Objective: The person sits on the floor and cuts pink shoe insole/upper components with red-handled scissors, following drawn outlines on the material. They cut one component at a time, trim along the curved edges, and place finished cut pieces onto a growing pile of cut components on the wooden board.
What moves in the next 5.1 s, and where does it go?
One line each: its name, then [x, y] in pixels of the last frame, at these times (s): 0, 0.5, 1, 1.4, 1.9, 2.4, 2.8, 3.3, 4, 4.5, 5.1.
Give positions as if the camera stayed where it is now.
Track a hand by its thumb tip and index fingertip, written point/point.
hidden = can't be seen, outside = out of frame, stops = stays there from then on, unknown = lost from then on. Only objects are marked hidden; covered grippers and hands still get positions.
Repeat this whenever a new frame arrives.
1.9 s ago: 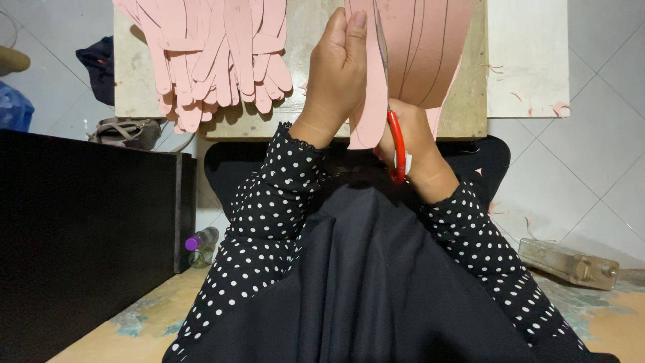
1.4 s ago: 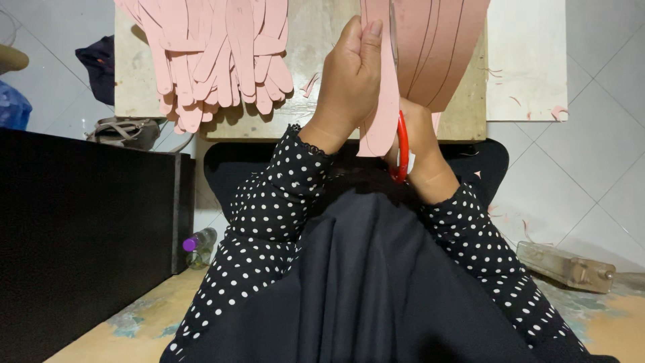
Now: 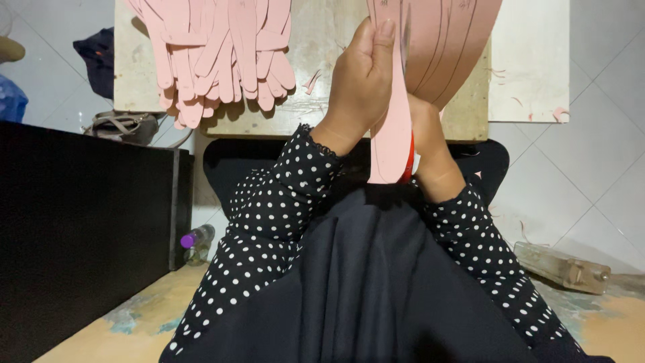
red-handled scissors: [411, 141] [407, 133] [415, 161] [415, 131] [413, 111] [415, 103] [417, 97] [415, 98] [437, 66] [475, 60] [467, 81]
long pink shoe strap piece: [397, 96] [388, 93] [395, 105] [398, 108] [400, 111] [399, 115] [388, 123] [367, 129] [349, 152] [384, 49] [396, 36]
narrow pink outlined sheet: [447, 45] [442, 51] [443, 51] [449, 45] [453, 48] [457, 55] [460, 69] [452, 73] [321, 26] stops
left hand: [388, 28]/[395, 33] [374, 14]/[382, 30] [379, 15]/[385, 19] [390, 22]/[391, 39] [398, 27]/[398, 47] [400, 34]/[400, 54] [404, 46]/[398, 66] [395, 49]/[392, 61] [405, 106]/[403, 109] [389, 72]/[404, 76] [396, 51]/[387, 43]
right hand: [382, 116]/[381, 116] [378, 118]/[374, 117] [379, 117]/[376, 116] [381, 112]/[380, 114] [385, 107]/[386, 110] [388, 106]/[388, 111] [402, 101]/[398, 111] [397, 106]/[399, 124] [413, 73]/[406, 84] [440, 65]/[437, 66] [425, 78]/[430, 71]

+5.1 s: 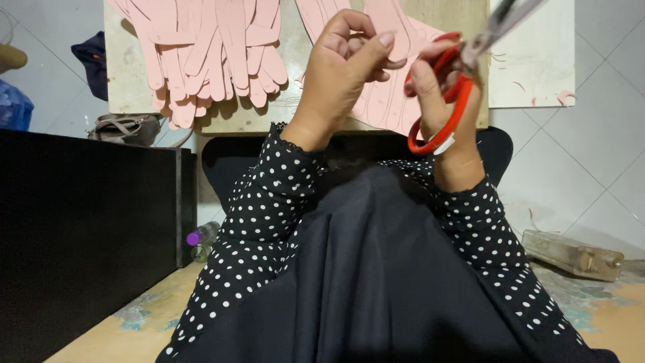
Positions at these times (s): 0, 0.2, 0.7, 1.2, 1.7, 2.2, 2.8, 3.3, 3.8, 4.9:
red-handled scissors: [464, 67] [415, 87] [403, 91] [403, 89] [402, 90] [395, 89] [395, 93] [387, 101] stops
long pink shoe strap piece: [387, 22] [371, 14] [334, 13] [320, 16] [319, 15] [342, 11] [348, 14] [342, 18] [362, 19] [365, 26]
left hand: [387, 38]/[379, 31] [378, 33]/[371, 17] [381, 38]/[380, 33] [380, 38]/[382, 31] [375, 36]/[381, 34] [364, 27]/[365, 19] [368, 33]/[371, 20] [354, 39]/[353, 31] [366, 41]/[366, 18] [373, 48]/[368, 29]
right hand: [419, 65]/[425, 58] [384, 89]/[386, 82] [372, 98]/[376, 96] [379, 87]/[378, 95] [383, 87]/[382, 106] [375, 92]/[377, 105] [380, 95]/[375, 112] [369, 104]/[378, 124] [380, 102]/[370, 113] [372, 101]/[375, 119]

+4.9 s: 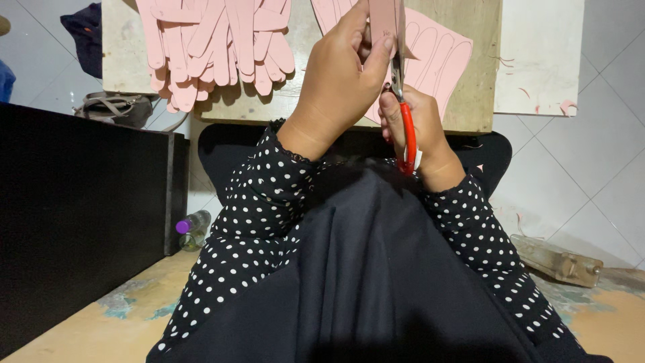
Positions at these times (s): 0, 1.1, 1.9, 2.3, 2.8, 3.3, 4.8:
red-handled scissors: [400, 96] [392, 105] [384, 94] [374, 102] [390, 100] [401, 104] [394, 107]
long pink shoe strap piece: [383, 16] [376, 20] [372, 4] [359, 8] [374, 10] [389, 11] [377, 7]
left hand: [389, 40]/[386, 19] [367, 14]/[370, 3] [361, 13]/[363, 23] [354, 25]/[363, 41] [366, 23]/[362, 34] [384, 27]/[377, 37] [365, 11]/[364, 19]
right hand: [382, 95]/[382, 114] [375, 115]/[373, 124] [355, 116]/[360, 113] [353, 135]/[355, 129] [385, 104]/[366, 109] [384, 115]/[376, 116] [374, 113]/[371, 125]

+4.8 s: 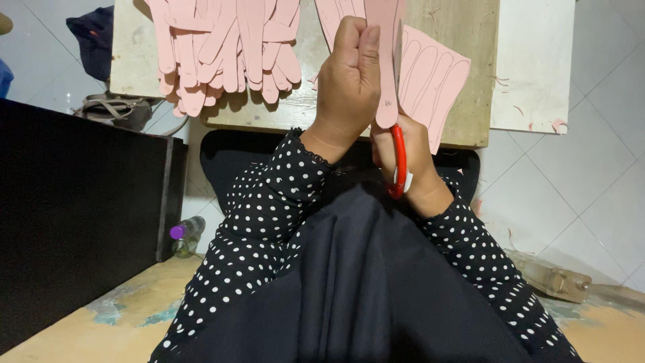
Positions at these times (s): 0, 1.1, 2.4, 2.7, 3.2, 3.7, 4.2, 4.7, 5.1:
red-handled scissors: [396, 123] [390, 122] [404, 157] [405, 157] [404, 151] [409, 179] [400, 171] [401, 170] [398, 166]
long pink shoe strap piece: [385, 30] [373, 44] [393, 56] [394, 56] [388, 55] [390, 73] [388, 72] [398, 75] [379, 74]
left hand: [374, 34]/[372, 40] [365, 30]/[358, 39] [382, 43]/[380, 54] [384, 44]/[379, 56] [378, 37]/[377, 51] [380, 44]/[382, 42] [376, 39]/[379, 40] [386, 46]/[389, 48] [366, 30]/[370, 26]
right hand: [377, 128]/[373, 139] [365, 130]/[356, 132] [377, 123]/[372, 126] [380, 118]/[376, 129] [375, 117]/[372, 128] [380, 131]/[372, 130] [375, 122]/[372, 133] [384, 116]/[377, 130] [373, 123]/[370, 132]

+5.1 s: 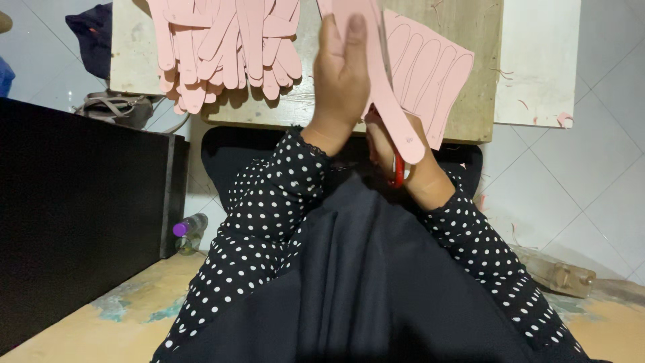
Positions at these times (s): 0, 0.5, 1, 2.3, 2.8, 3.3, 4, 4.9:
red-handled scissors: [397, 163] [405, 96] [408, 113] [408, 102] [408, 99] [404, 101] [394, 113] [394, 106]
long pink shoe strap piece: [377, 71] [394, 91] [397, 100] [391, 114] [374, 125] [357, 130] [303, 118] hidden
thin pink offcut: hidden hidden hidden hidden [422, 38] [412, 49] [362, 95] [362, 95]
left hand: [362, 26]/[367, 22] [381, 38]/[379, 45] [388, 46]/[391, 46] [396, 64]/[398, 65] [389, 73]/[391, 79] [378, 79]/[372, 90] [325, 99]/[330, 95] [248, 30]/[245, 17]
right hand: [371, 120]/[368, 129] [380, 118]/[378, 126] [385, 113]/[380, 113] [389, 102]/[383, 104] [392, 110]/[386, 113] [387, 112]/[386, 120] [383, 127]/[387, 141] [383, 115]/[387, 130]

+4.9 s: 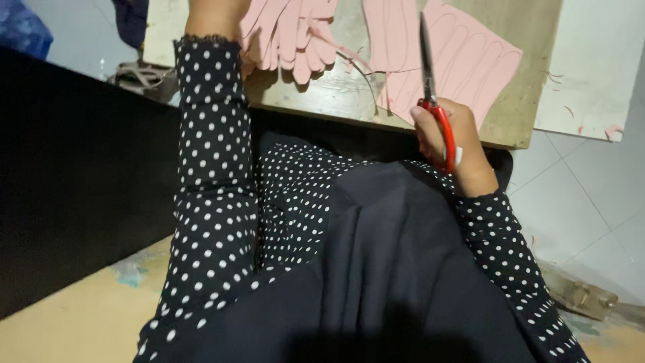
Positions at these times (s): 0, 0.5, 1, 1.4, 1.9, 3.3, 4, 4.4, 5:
red-handled scissors: [430, 101] [431, 107] [493, 101] outside [463, 133] [478, 76] [488, 74] [482, 75] [488, 73]
narrow pink outlined sheet: [391, 30] [391, 30] [391, 30] [401, 15] [411, 8] outside outside outside outside
thin pink offcut: [343, 50] [386, 69] [450, 108] [593, 173] hidden hidden hidden hidden hidden
left hand: [286, 9]/outside [377, 69]/[379, 61] [431, 116]/[444, 109] [416, 52]/[373, 8] [405, 29]/outside outside outside outside/[461, 7] [480, 4]/[485, 18]
right hand: [417, 109]/[419, 126] [414, 116]/[414, 129] [453, 106]/[471, 105] [607, 156]/[630, 161] [448, 140]/[456, 147] [445, 96]/[445, 47] [453, 88]/[452, 54] [453, 90]/[449, 50] [450, 86]/[454, 36]

